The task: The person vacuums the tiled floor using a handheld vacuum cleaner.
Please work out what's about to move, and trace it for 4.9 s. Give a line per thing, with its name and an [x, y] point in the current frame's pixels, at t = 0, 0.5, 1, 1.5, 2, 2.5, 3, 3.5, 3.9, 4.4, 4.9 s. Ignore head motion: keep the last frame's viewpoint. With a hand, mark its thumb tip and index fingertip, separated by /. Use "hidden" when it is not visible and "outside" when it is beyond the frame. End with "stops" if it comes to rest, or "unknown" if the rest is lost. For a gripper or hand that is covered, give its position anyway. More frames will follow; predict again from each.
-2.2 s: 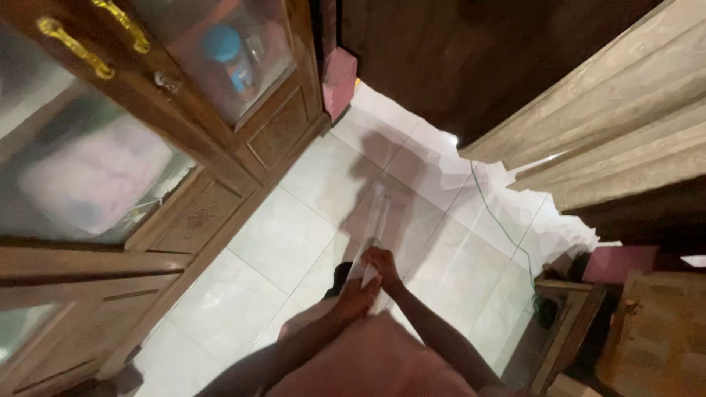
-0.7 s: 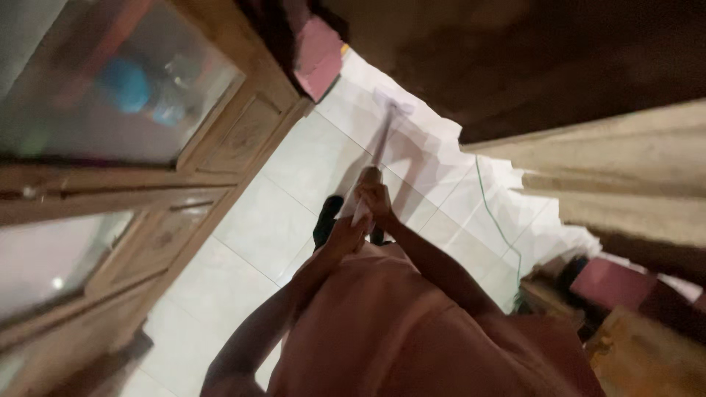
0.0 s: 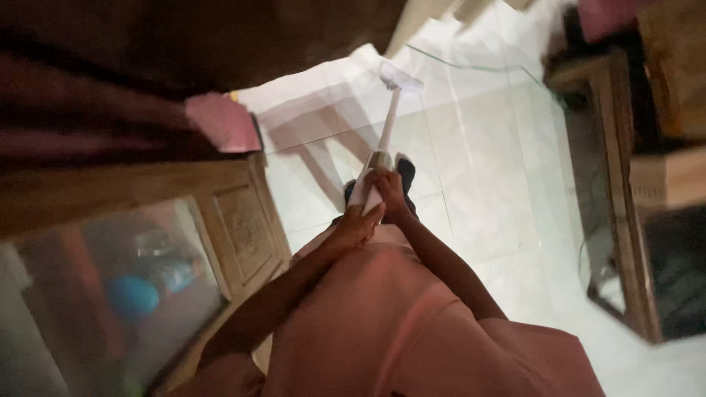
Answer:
white stick vacuum cleaner: [379, 161] [452, 158] [520, 133] [562, 140] [575, 134] [597, 160] [638, 213] [658, 269] [647, 296] [644, 315] [671, 351]
left hand: [381, 208]/[375, 193] [446, 197]/[436, 210] [511, 166]/[493, 183] [537, 169]/[517, 177] [550, 145]/[537, 147] [581, 168]/[561, 164] [619, 215]/[613, 208] [647, 279]/[657, 269] [635, 302]/[625, 298] [632, 319]/[612, 308] [652, 370]/[627, 351]
right hand: [369, 191]/[374, 181] [441, 172]/[430, 177] [497, 143]/[489, 147] [537, 152]/[525, 150] [554, 137]/[543, 133] [573, 164]/[564, 157] [616, 209]/[609, 204] [619, 261]/[611, 256] [626, 287]/[616, 282] [616, 305]/[609, 297] [648, 361]/[632, 340]

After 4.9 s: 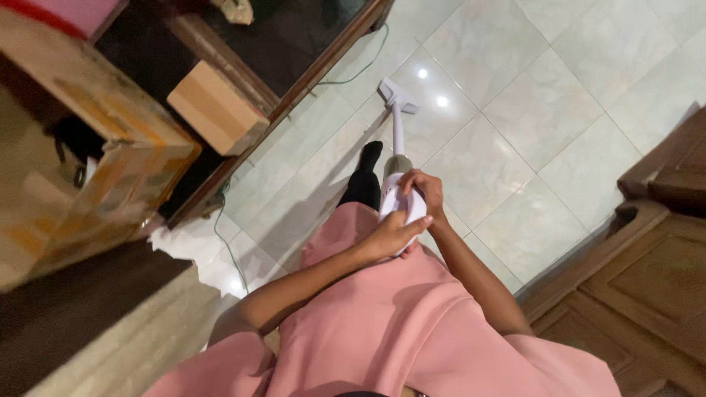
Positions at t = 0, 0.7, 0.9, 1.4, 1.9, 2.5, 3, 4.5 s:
white stick vacuum cleaner: [398, 165] [411, 77] [428, 75] [492, 8] outside outside outside outside
left hand: [429, 219]/[421, 230] [429, 120]/[426, 140] [452, 112]/[447, 134] [511, 55]/[504, 77] [559, 3]/[556, 27] outside outside outside
right hand: [420, 177]/[407, 192] [413, 92]/[405, 107] [437, 82]/[426, 108] [487, 35]/[480, 47] outside/[520, 5] outside outside outside

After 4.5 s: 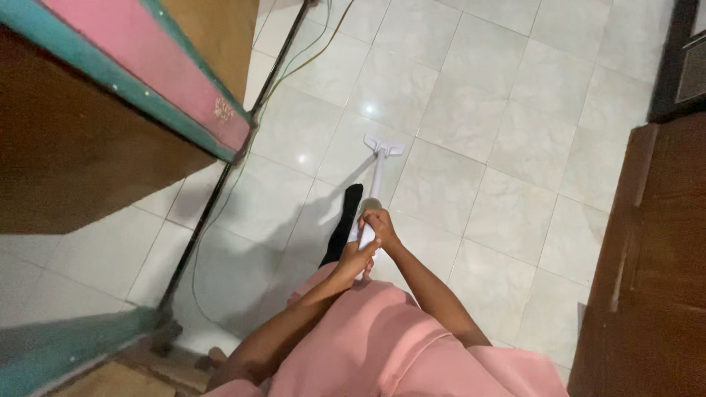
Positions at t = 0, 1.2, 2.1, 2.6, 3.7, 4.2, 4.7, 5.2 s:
white stick vacuum cleaner: [372, 205] [433, 23] outside outside outside outside outside outside
left hand: [378, 244]/[373, 258] [433, 39]/[424, 53] outside outside outside outside outside outside
right hand: [368, 216]/[364, 226] [424, 36]/[418, 46] outside outside outside outside outside outside

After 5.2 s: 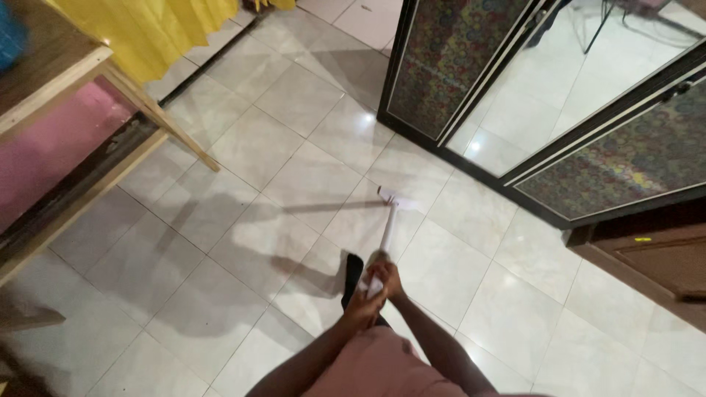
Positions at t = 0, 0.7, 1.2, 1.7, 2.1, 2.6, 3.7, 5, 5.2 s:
white stick vacuum cleaner: [379, 258] [414, 186] [448, 177] [472, 153] [491, 156] [540, 174] [635, 253] [578, 262] [551, 251]
left hand: [383, 285]/[378, 285] [410, 204]/[402, 190] [436, 193]/[432, 182] [457, 163]/[460, 155] [471, 166]/[470, 165] [530, 182]/[513, 182] [626, 246]/[607, 237] [557, 255]/[540, 250] [524, 246]/[508, 242]
right hand: [374, 257]/[367, 261] [410, 181]/[400, 184] [442, 172]/[436, 174] [471, 152]/[458, 155] [481, 154]/[474, 160] [537, 173]/[523, 174] [621, 253]/[610, 244] [572, 254]/[562, 249] [542, 241]/[533, 236]

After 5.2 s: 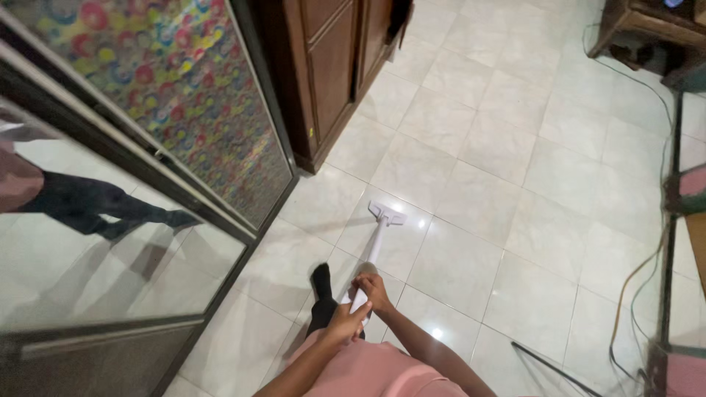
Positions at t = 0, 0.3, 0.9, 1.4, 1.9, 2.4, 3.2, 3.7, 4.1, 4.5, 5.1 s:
white stick vacuum cleaner: [367, 271] [347, 300] outside outside [317, 387] [313, 376] [276, 343] [281, 312] [300, 258] [317, 228] [301, 311]
left hand: [369, 306]/[364, 318] [352, 333]/[349, 349] outside outside outside [348, 392]/outside [303, 357]/[314, 368] [310, 331]/[318, 340] [331, 271]/[337, 283] [344, 236]/[340, 244] [322, 339]/[331, 349]
right hand: [357, 278]/[351, 285] [335, 303]/[333, 313] outside outside [323, 390]/outside [323, 380]/[321, 384] [283, 341]/[288, 352] [285, 317]/[290, 332] [307, 258]/[309, 274] [326, 229]/[326, 243] [305, 317]/[306, 326]

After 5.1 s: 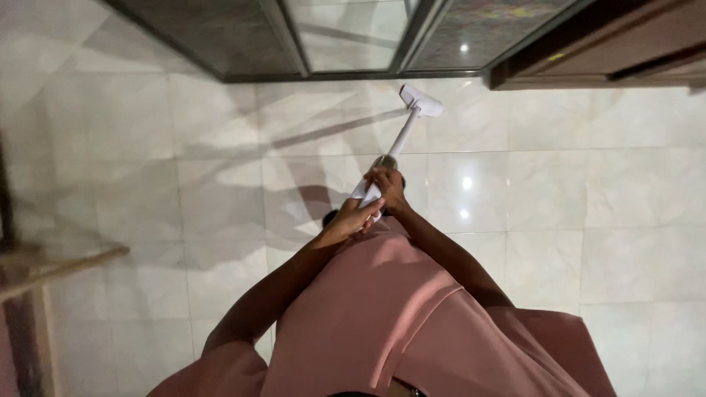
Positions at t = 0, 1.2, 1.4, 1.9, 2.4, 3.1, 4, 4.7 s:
white stick vacuum cleaner: [385, 164] [235, 158] [229, 148] [226, 184] [262, 284] [293, 328] [359, 295] [437, 280]
left hand: [381, 200]/[375, 211] [261, 173]/[276, 187] [260, 159]/[272, 163] [258, 174]/[278, 172] [267, 255]/[276, 240] [278, 305]/[280, 285] [322, 292]/[309, 284] [410, 283]/[394, 273]
right hand: [378, 169]/[369, 174] [246, 177]/[253, 184] [244, 163]/[253, 170] [245, 190]/[260, 189] [276, 274]/[283, 262] [299, 317]/[298, 300] [355, 285]/[343, 276] [440, 273]/[426, 263]

